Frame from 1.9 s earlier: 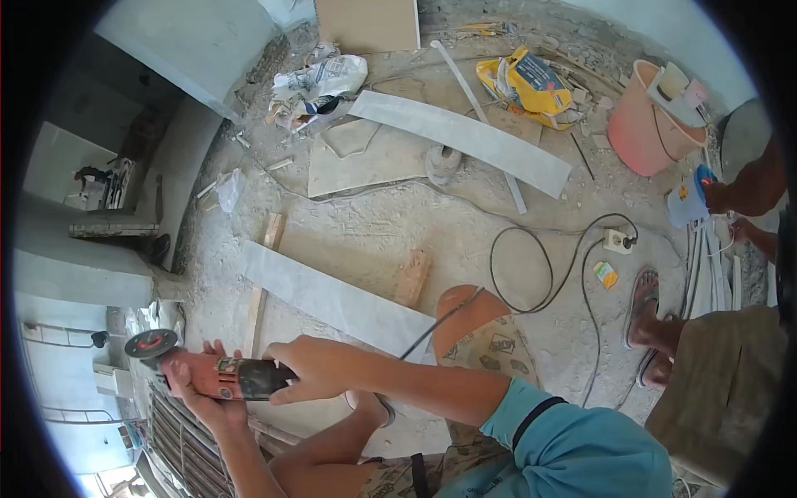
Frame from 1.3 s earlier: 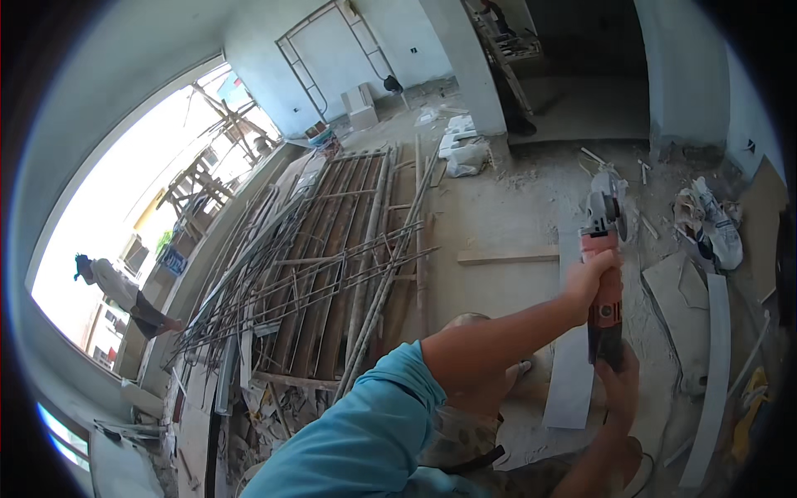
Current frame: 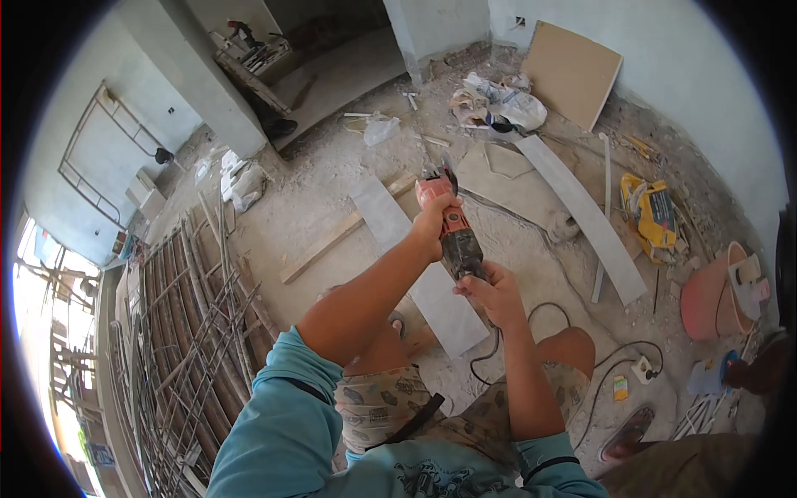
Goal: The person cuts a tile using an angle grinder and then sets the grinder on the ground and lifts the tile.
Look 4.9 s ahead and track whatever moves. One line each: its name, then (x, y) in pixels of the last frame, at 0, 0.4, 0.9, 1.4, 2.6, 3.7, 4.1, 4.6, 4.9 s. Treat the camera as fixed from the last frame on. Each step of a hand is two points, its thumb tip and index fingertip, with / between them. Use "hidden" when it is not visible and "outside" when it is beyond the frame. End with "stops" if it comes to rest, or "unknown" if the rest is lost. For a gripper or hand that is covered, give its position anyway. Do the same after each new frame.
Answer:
red angle grinder: (447, 214) (454, 217) (451, 213) (450, 211) (503, 237) (456, 207) (390, 194) (372, 195) (369, 194)
left hand: (458, 202)/(455, 209) (462, 200)/(460, 207) (461, 197)/(458, 201) (461, 197)/(458, 200) (516, 263)/(503, 234) (415, 237)/(422, 239) (396, 196)/(398, 200) (374, 196)/(380, 197) (371, 196)/(376, 196)
right hand: (465, 278)/(462, 272) (482, 262)/(477, 266) (472, 270)/(468, 272) (462, 280)/(464, 271) (480, 283)/(493, 262) (452, 236)/(459, 227) (392, 213)/(401, 208) (381, 222)/(391, 206) (375, 222)/(386, 205)

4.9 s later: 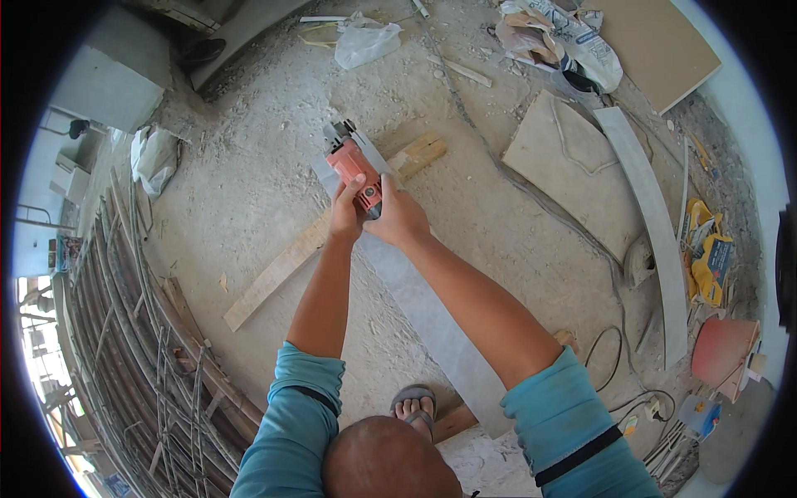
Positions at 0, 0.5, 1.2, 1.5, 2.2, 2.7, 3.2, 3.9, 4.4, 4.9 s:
right hand: (369, 224)/(386, 190) (371, 214)/(384, 183) (362, 206)/(378, 182) (362, 205)/(380, 182) (360, 206)/(377, 184) (357, 207)/(375, 184) (355, 206)/(377, 185) stops

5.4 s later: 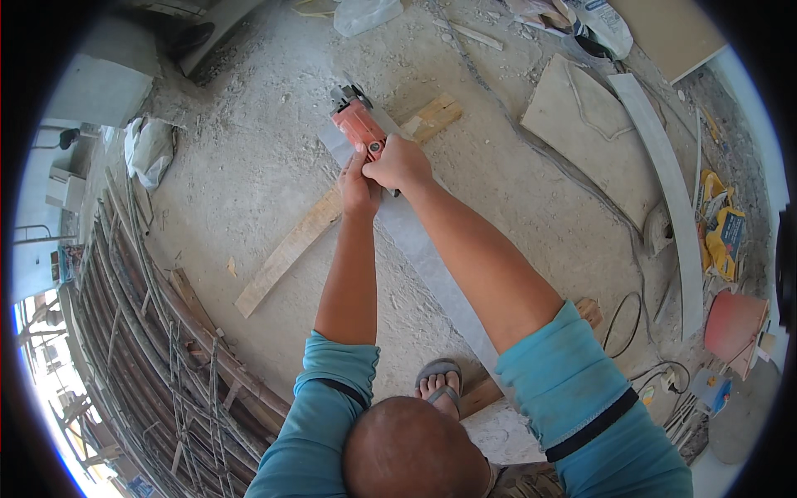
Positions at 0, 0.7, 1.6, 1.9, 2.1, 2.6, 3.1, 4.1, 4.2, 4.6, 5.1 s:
red angle grinder: (359, 127) (359, 127) (365, 130) (402, 148) (450, 178) (469, 189) (670, 156) (628, 249) (608, 223) (443, 144) (374, 142)
left hand: (357, 146)/(372, 140) (360, 145)/(372, 141) (355, 144)/(374, 137) (332, 157)/(360, 155) (372, 159)/(380, 164) (426, 244)/(380, 227) (436, 242)/(394, 225) (552, 389)/(561, 382) (527, 286)/(529, 279) (418, 186)/(419, 180) (380, 180)/(390, 175)
right hand: (370, 171)/(387, 157) (367, 168)/(387, 155) (373, 171)/(392, 152) (412, 191)/(424, 170) (454, 227)/(466, 200) (472, 243)/(484, 221) (662, 214)/(666, 195) (620, 302)/(629, 273) (606, 279)/(614, 250) (457, 196)/(469, 171) (381, 180)/(400, 171)

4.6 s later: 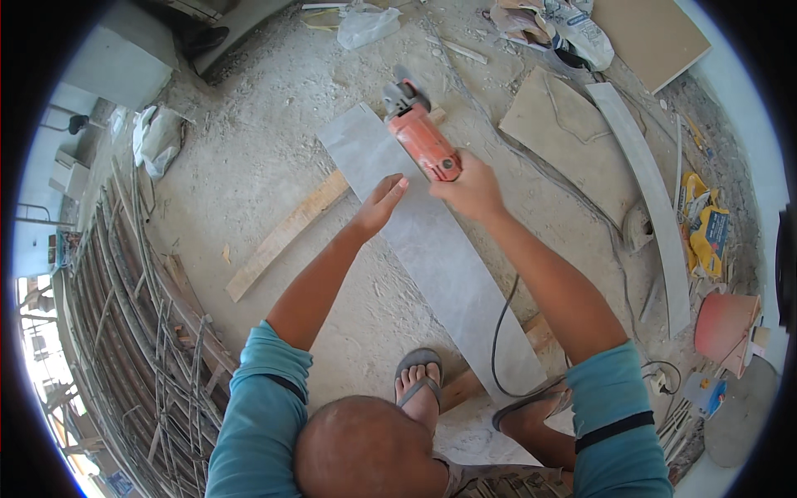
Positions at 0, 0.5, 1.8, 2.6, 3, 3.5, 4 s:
red angle grinder: (423, 141) (364, 141) (358, 140) (360, 140) (357, 137) (361, 142) (367, 149)
left hand: (401, 180)/(403, 179) (367, 174)/(377, 173) (360, 171)/(369, 176) (357, 171)/(369, 175) (387, 229)/(368, 225) (393, 227)/(387, 233) (392, 228)/(389, 233)
right hand: (435, 186)/(447, 166) (368, 175)/(385, 168) (367, 174)/(382, 167) (365, 176)/(383, 165) (364, 177)/(379, 162) (368, 181)/(385, 166) (375, 191)/(392, 178)

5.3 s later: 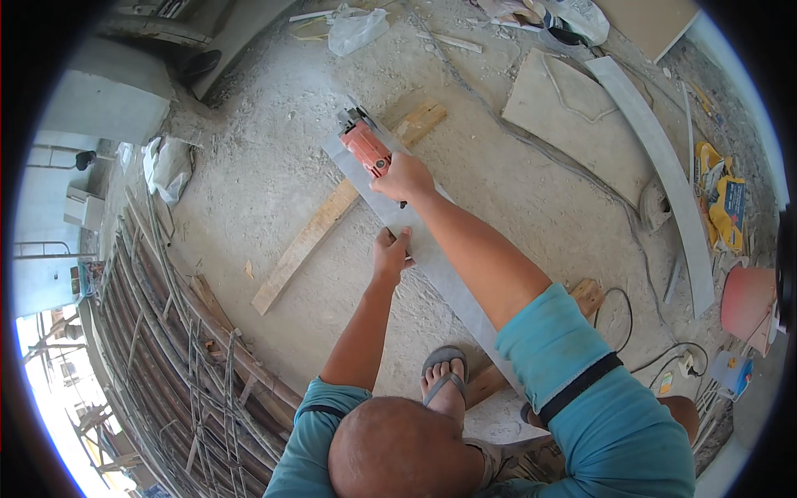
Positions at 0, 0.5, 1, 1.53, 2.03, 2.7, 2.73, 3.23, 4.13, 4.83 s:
red angle grinder: (366, 147) (377, 161) (383, 167) (390, 175) (397, 183) (393, 181) (392, 180) (398, 187) (402, 191) (411, 201)
right hand: (378, 186)/(393, 172) (391, 201)/(406, 186) (398, 210)/(413, 192) (406, 218)/(420, 200) (415, 227)/(428, 209) (411, 225)/(424, 207) (409, 224)/(423, 206) (417, 232)/(431, 212) (417, 235)/(433, 215) (427, 245)/(442, 225)

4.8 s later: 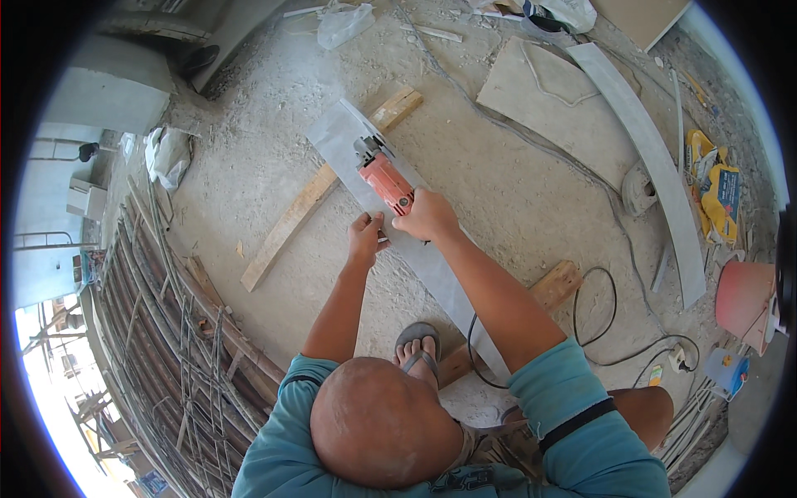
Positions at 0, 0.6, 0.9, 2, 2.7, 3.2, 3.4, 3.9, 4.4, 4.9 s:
red angle grinder: (386, 182) (395, 192) (394, 190) (401, 195) (403, 198) (402, 202) (403, 201) (413, 213) (410, 209) (414, 218)
left hand: (381, 213)/(384, 217) (380, 212)/(384, 217) (381, 213)/(384, 216) (380, 211)/(384, 216) (394, 231)/(397, 239) stops
right hand: (400, 224)/(417, 205) (411, 235)/(427, 217) (409, 234)/(426, 214) (414, 239)/(431, 220) (418, 243)/(434, 225) (418, 246)/(434, 228) (419, 246)/(436, 227) (429, 258)/(445, 238) (426, 254)/(440, 234) (432, 263)/(447, 244)

